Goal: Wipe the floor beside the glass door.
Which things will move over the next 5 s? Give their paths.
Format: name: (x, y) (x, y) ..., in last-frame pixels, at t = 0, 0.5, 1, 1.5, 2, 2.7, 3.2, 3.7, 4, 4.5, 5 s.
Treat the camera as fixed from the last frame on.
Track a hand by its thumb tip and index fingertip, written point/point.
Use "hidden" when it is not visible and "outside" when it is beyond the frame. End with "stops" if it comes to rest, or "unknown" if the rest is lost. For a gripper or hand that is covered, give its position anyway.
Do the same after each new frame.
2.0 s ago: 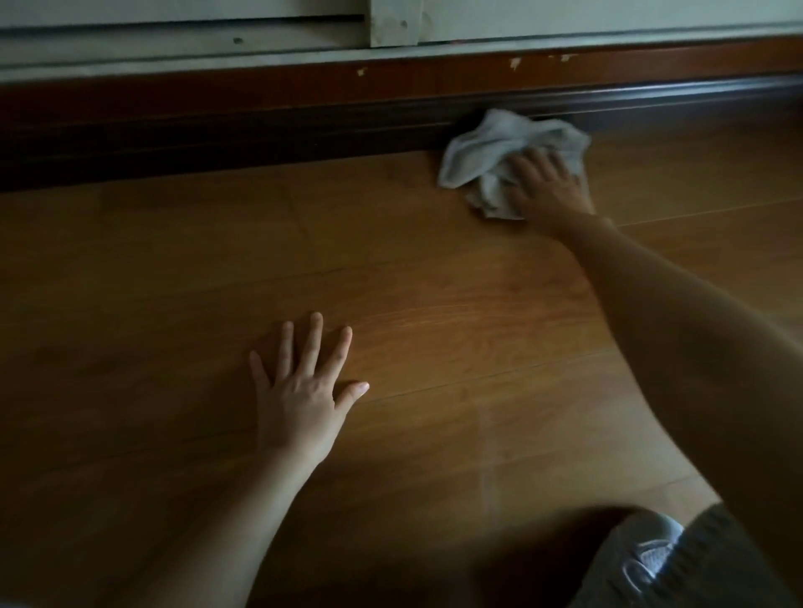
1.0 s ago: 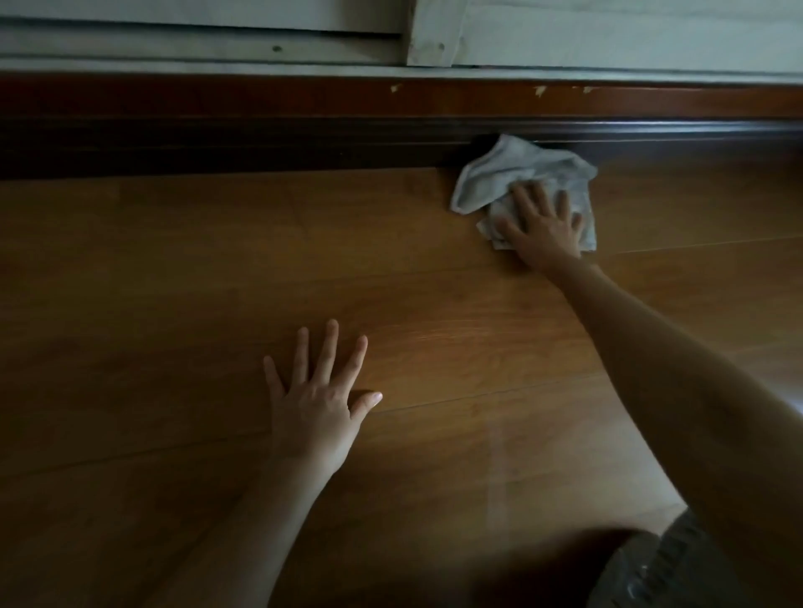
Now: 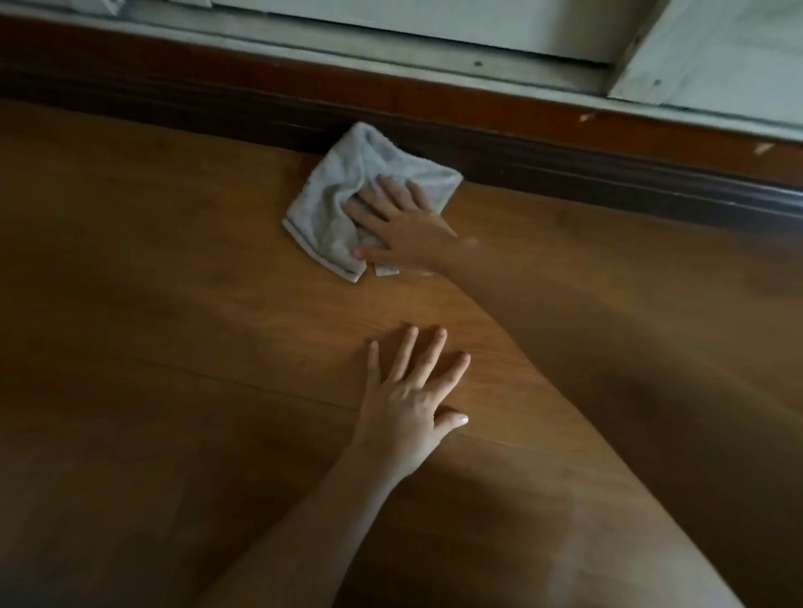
gray cleaning cloth: (366, 201) (468, 219) (509, 229) (495, 225) (539, 291) (533, 284) (604, 270) (600, 260) (526, 242) (442, 232) (406, 223)
right hand: (359, 248)/(351, 197) (449, 246)/(437, 210) (480, 260)/(479, 221) (464, 254)/(471, 215) (542, 326)/(524, 266) (491, 299)/(520, 246) (562, 263)/(617, 232) (559, 260)/(612, 224) (496, 258)/(554, 207) (420, 259)/(451, 197) (393, 246)/(404, 181)

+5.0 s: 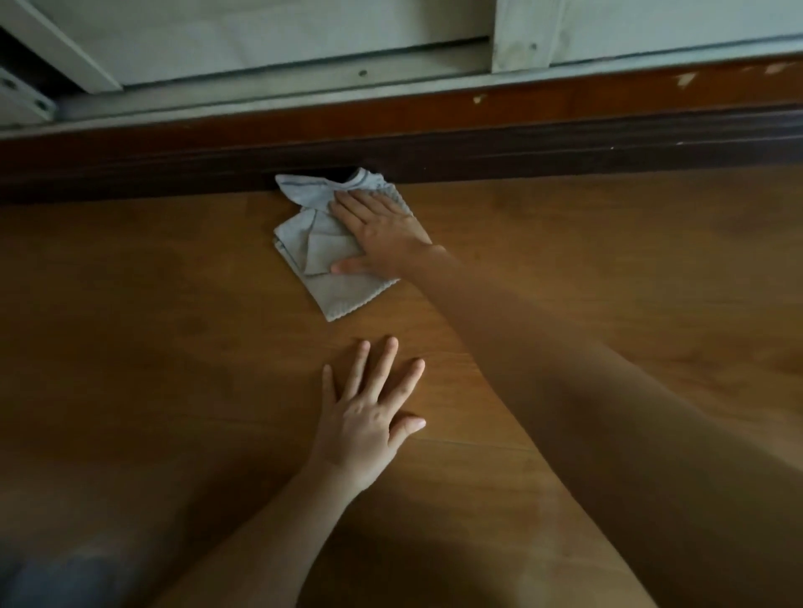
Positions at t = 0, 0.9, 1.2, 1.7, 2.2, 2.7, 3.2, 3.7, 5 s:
gray cleaning cloth: (345, 238) (210, 237) (263, 238) (146, 233) (310, 220) (331, 232) (152, 246) (180, 242) (221, 236)
left hand: (424, 416)/(418, 363) (129, 385)/(149, 342) (119, 383)/(128, 328) (121, 380)/(130, 330) (131, 379)/(137, 329) (128, 380)/(123, 329) (129, 381)/(136, 328) (129, 380)/(135, 328) (127, 381)/(122, 328)
right hand: (335, 265)/(336, 197) (187, 255)/(215, 199) (233, 248)/(278, 207) (133, 255)/(155, 206) (276, 228)/(328, 202) (301, 247)/(350, 213) (151, 272)/(160, 225) (171, 259)/(191, 214) (207, 257)/(230, 209)

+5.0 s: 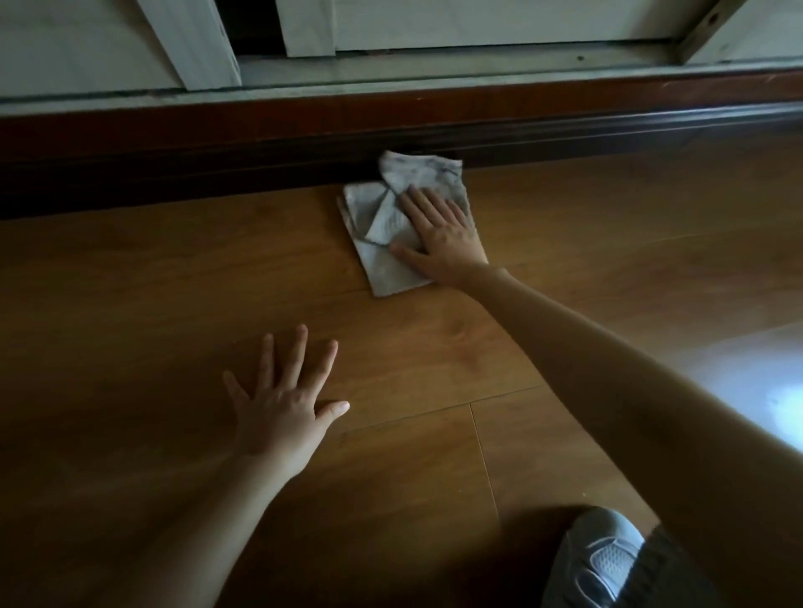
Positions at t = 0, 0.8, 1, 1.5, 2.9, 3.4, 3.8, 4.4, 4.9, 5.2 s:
gray cleaning cloth: (406, 222) (368, 227) (410, 226) (347, 253) (297, 241) (498, 212) (385, 224) (366, 229) (284, 246) (240, 251)
right hand: (398, 245)/(409, 193) (375, 240)/(373, 193) (401, 237)/(411, 192) (358, 251)/(346, 219) (285, 261)/(283, 211) (472, 224)/(495, 190) (368, 239)/(384, 195) (339, 241)/(367, 196) (269, 275)/(267, 217) (238, 275)/(216, 222)

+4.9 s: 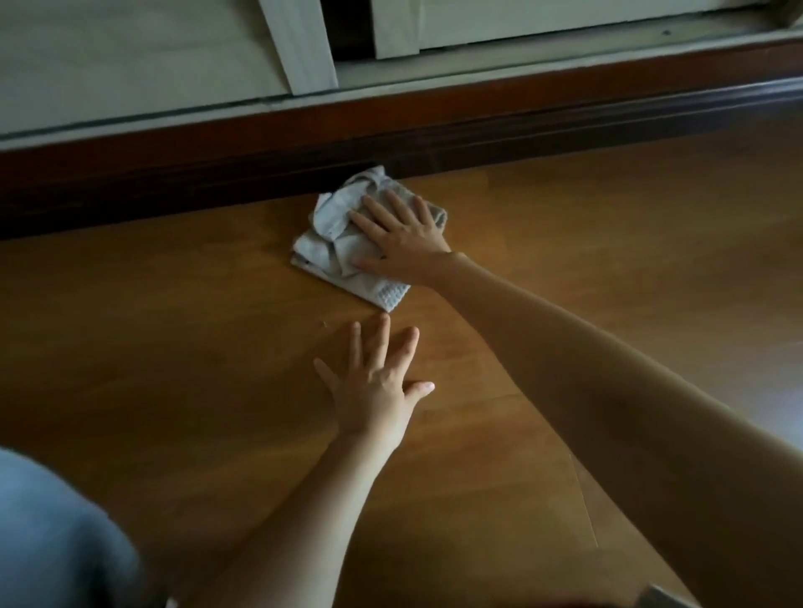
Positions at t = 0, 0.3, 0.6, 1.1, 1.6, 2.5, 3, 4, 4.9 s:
gray cleaning cloth: (368, 237) (329, 242) (378, 237) (250, 252) (171, 254) (233, 242) (133, 261) (303, 230) (330, 229)
left hand: (435, 380)/(417, 326) (433, 380)/(415, 324) (433, 381)/(417, 322) (295, 442)/(294, 389) (99, 420)/(94, 356) stops
right hand: (355, 263)/(352, 211) (328, 263)/(309, 216) (373, 256)/(358, 210) (248, 273)/(244, 227) (134, 269)/(170, 226) (205, 251)/(246, 215) (98, 281)/(142, 234) (271, 243)/(319, 205) (298, 243)/(345, 214)

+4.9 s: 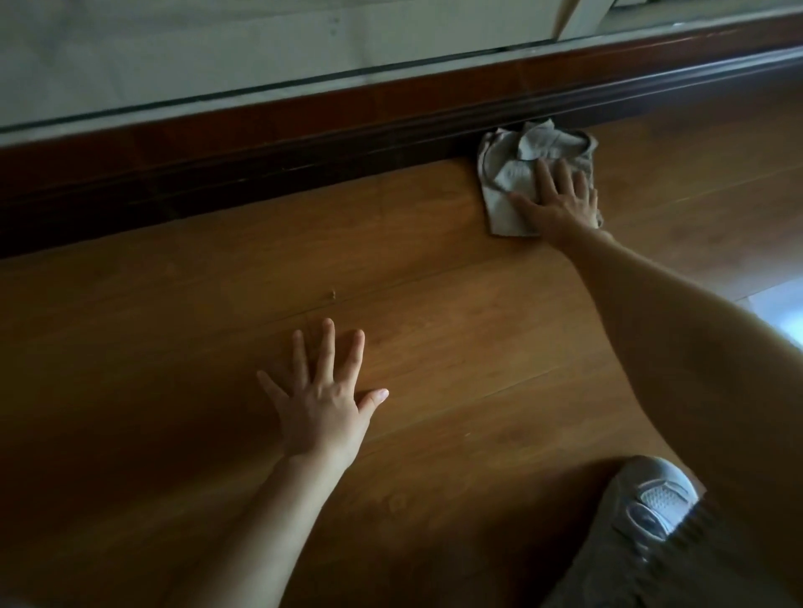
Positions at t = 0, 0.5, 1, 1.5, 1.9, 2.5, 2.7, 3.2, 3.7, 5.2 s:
gray cleaning cloth: (537, 178) (311, 238) (411, 243) (420, 244) (467, 241) (471, 216) (367, 240) (386, 222) (489, 198) (234, 250)
left hand: (388, 384)/(359, 325) (387, 387)/(357, 325) (373, 396)/(352, 330) (376, 401)/(353, 338) (377, 395)/(352, 332) (377, 398)/(353, 346) (377, 397)/(353, 346) (378, 397)/(353, 341) (377, 398)/(354, 348) (376, 396)/(350, 342)
right hand: (511, 194)/(541, 164) (313, 269)/(308, 216) (419, 217)/(405, 210) (398, 265)/(373, 231) (420, 243)/(440, 203) (433, 230)/(438, 188) (334, 272)/(325, 226) (346, 241)/(352, 196) (445, 202)/(462, 167) (211, 280)/(177, 244)

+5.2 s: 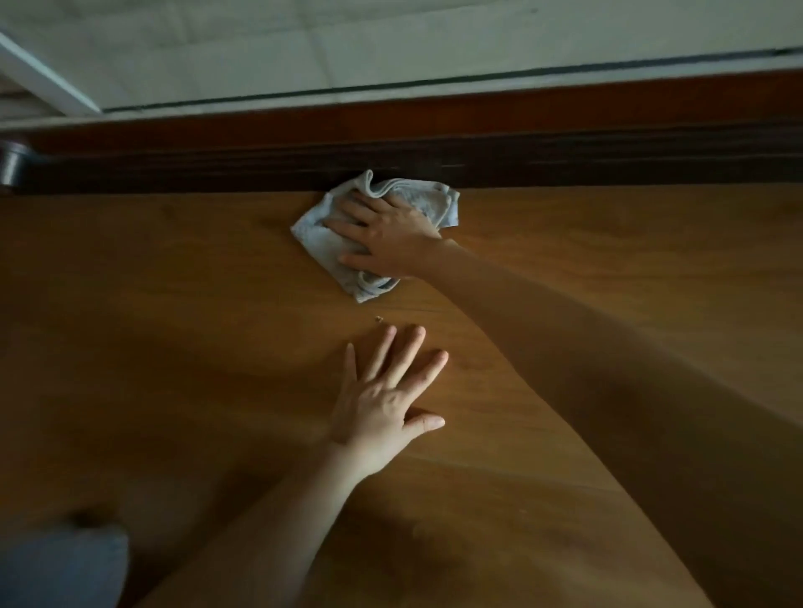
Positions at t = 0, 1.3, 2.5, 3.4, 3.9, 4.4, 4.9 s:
gray cleaning cloth: (371, 231) (239, 227) (344, 228) (481, 240) (318, 227) (256, 229) (356, 239)
left hand: (444, 420)/(441, 354) (179, 345)/(186, 294) (159, 348)/(176, 297) (177, 348)/(184, 297) stops
right hand: (343, 253)/(330, 212) (206, 239)/(222, 203) (308, 238)/(335, 199) (433, 236)/(484, 208) (286, 244)/(306, 207) (230, 241)/(245, 204) (323, 238)/(355, 210)

